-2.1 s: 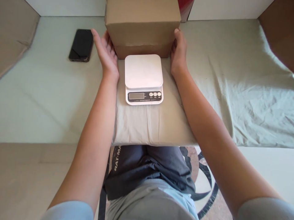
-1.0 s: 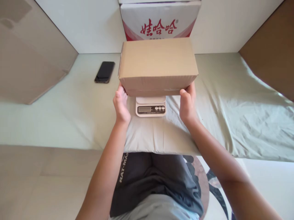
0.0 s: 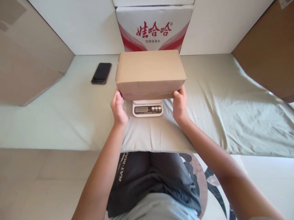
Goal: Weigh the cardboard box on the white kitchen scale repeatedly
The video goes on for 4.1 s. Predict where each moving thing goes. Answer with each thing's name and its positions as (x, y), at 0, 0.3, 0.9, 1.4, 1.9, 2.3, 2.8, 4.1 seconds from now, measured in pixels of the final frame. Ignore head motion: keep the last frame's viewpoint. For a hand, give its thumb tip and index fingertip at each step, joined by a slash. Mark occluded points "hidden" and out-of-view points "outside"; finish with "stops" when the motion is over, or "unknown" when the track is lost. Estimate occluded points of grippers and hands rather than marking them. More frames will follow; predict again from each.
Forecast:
left hand: (116, 94)/(124, 84) (117, 95)/(124, 83) (102, 92)/(116, 80) (102, 90)/(117, 79) (100, 92)/(120, 79) (101, 91)/(121, 80) (99, 93)/(121, 80) (105, 91)/(123, 80)
right hand: (174, 91)/(170, 81) (176, 90)/(172, 79) (189, 85)/(181, 77) (188, 85)/(180, 77) (195, 82)/(187, 73) (193, 83)/(186, 73) (189, 84)/(182, 75) (185, 83)/(176, 76)

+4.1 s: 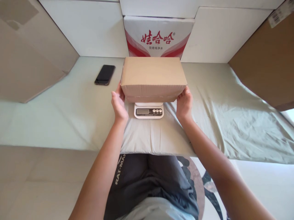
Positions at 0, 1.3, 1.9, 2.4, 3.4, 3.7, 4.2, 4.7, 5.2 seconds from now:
small brown cardboard box: (153, 79) (150, 63) (151, 67) (151, 66) (151, 66) (151, 66) (151, 66) (147, 54) (154, 79)
left hand: (109, 92)/(126, 82) (122, 67)/(132, 67) (122, 69)/(131, 64) (114, 69)/(122, 65) (118, 69)/(125, 66) (119, 70)/(126, 66) (123, 69)/(132, 65) (107, 68)/(120, 61) (112, 97)/(127, 87)
right hand: (186, 89)/(177, 81) (170, 69)/(169, 62) (170, 70)/(169, 66) (172, 71)/(172, 64) (171, 70)/(169, 65) (171, 71)/(168, 65) unknown

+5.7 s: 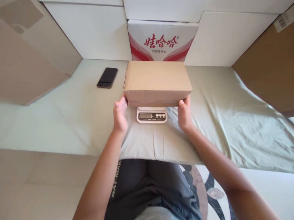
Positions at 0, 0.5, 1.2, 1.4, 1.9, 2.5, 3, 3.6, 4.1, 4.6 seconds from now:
left hand: (114, 100)/(131, 90) (108, 102)/(128, 89) (100, 103)/(124, 87) (100, 103)/(123, 87) (99, 102)/(123, 86) (101, 103)/(124, 86) (103, 103)/(125, 87) (105, 102)/(126, 86) (113, 99)/(130, 88) (115, 96)/(131, 87)
right hand: (180, 101)/(179, 85) (181, 102)/(181, 85) (191, 97)/(188, 87) (191, 96)/(186, 88) (190, 96)/(184, 89) (188, 96)/(183, 90) (189, 96)/(183, 89) (189, 96)/(183, 90) (190, 96)/(183, 89) (187, 96)/(180, 85)

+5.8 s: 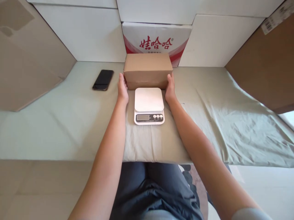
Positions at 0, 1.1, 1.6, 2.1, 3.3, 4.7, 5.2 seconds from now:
small brown cardboard box: (148, 71) (149, 71) (149, 71) (149, 71) (149, 70) (154, 85) (153, 85)
left hand: (117, 72)/(130, 73) (118, 73)/(129, 71) (121, 72)/(130, 72) (123, 72)/(130, 72) (124, 73)/(129, 71) (117, 105)/(117, 87) (92, 90)/(100, 79)
right hand: (172, 73)/(166, 68) (154, 117)/(156, 90) (168, 88)/(173, 76) (162, 81)/(162, 73) (165, 81)/(163, 71) (179, 101)/(182, 85) (191, 96)/(188, 84)

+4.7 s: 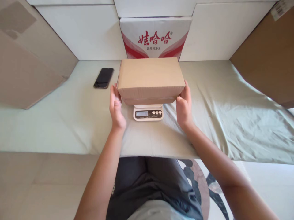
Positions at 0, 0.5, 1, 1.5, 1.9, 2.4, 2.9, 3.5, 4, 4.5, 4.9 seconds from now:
left hand: (115, 102)/(115, 84) (91, 88)/(99, 77) (98, 89)/(102, 78) (105, 92)/(111, 79) (106, 93)/(112, 80) (107, 94)/(114, 80) (109, 96)/(116, 82) (109, 97)/(116, 81) (112, 96)/(117, 84) (114, 97)/(119, 85) (118, 98)/(124, 85)
right hand: (176, 97)/(180, 80) (188, 91)/(187, 79) (184, 91)/(182, 81) (183, 92)/(180, 80) (183, 92)/(179, 81) (183, 92)/(178, 82) (181, 93)/(178, 80) (180, 93)/(175, 83) (178, 93)/(175, 81) (177, 94)/(174, 82) (176, 95)/(175, 81)

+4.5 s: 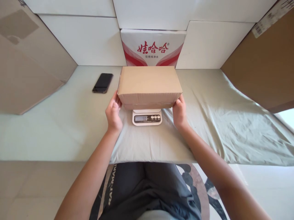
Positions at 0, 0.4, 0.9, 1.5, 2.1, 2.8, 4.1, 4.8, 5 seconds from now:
small brown cardboard box: (149, 87) (151, 87) (151, 66) (147, 73) (148, 74) (146, 66) (150, 87) stops
left hand: (114, 102)/(118, 91) (119, 103)/(124, 90) (118, 71)/(131, 65) (119, 76)/(130, 74) (118, 76)/(127, 74) (117, 73)/(125, 70) (117, 104)/(121, 93) (106, 100)/(111, 89) (107, 99)/(113, 89)
right hand: (175, 99)/(172, 88) (174, 101)/(172, 88) (168, 76)/(171, 65) (161, 83)/(162, 77) (164, 81)/(163, 75) (164, 76)/(163, 68) (169, 104)/(168, 91) (182, 96)/(177, 89) (182, 95)/(177, 89)

